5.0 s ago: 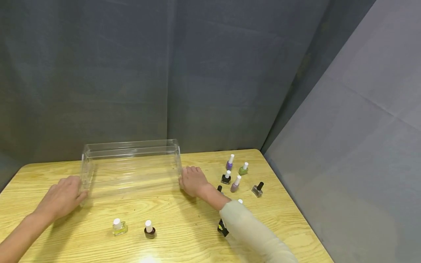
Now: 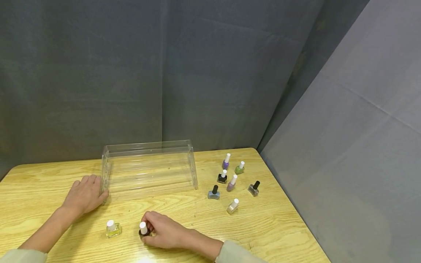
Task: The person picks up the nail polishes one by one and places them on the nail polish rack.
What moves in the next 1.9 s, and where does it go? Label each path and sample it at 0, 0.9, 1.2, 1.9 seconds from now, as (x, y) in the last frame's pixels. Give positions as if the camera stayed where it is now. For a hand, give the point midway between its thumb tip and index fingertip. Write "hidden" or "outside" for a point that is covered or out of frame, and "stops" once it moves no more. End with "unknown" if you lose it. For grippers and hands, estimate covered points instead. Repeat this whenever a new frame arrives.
dark red nail polish with white cap: (144, 231) (146, 199) (147, 186) (141, 161)
right hand: (150, 231) (154, 199) (155, 185) (149, 161)

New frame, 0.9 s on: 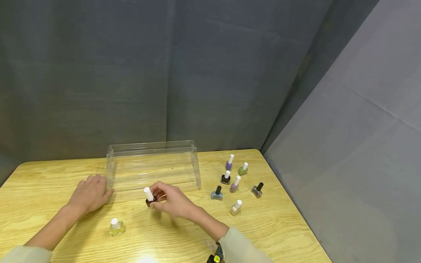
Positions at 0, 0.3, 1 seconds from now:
dark red nail polish with white cap: (150, 198) (151, 185) (145, 160)
right hand: (157, 198) (158, 185) (153, 160)

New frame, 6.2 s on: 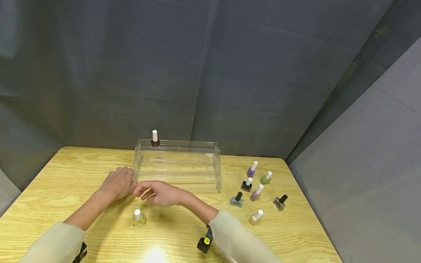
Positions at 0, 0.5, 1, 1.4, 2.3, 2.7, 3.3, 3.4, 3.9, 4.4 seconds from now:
yellow nail polish with white cap: (139, 218) (139, 218) (139, 217) (140, 217) (141, 216) (142, 215) (143, 216) (143, 214) (153, 186) (168, 156)
right hand: (150, 196) (147, 214) (148, 217) (148, 214) (148, 217) (148, 217) (151, 215) (152, 212) (160, 183) (174, 156)

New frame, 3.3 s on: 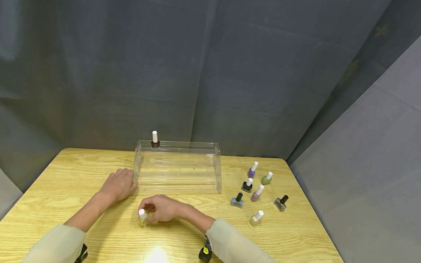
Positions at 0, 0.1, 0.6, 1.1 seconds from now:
yellow nail polish with white cap: (143, 217) (143, 215) (153, 186) (168, 157)
right hand: (151, 216) (152, 213) (160, 184) (174, 157)

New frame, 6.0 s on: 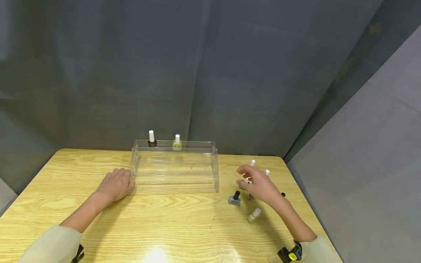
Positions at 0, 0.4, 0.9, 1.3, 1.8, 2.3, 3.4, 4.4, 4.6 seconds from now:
beige nail polish with white cap: (254, 216) (254, 216) (254, 216) (254, 216) (253, 216) (252, 214) (245, 174) (218, 148) (214, 144)
right hand: (242, 175) (250, 189) (255, 204) (256, 212) (257, 212) (256, 209) (249, 171) (224, 145) (221, 142)

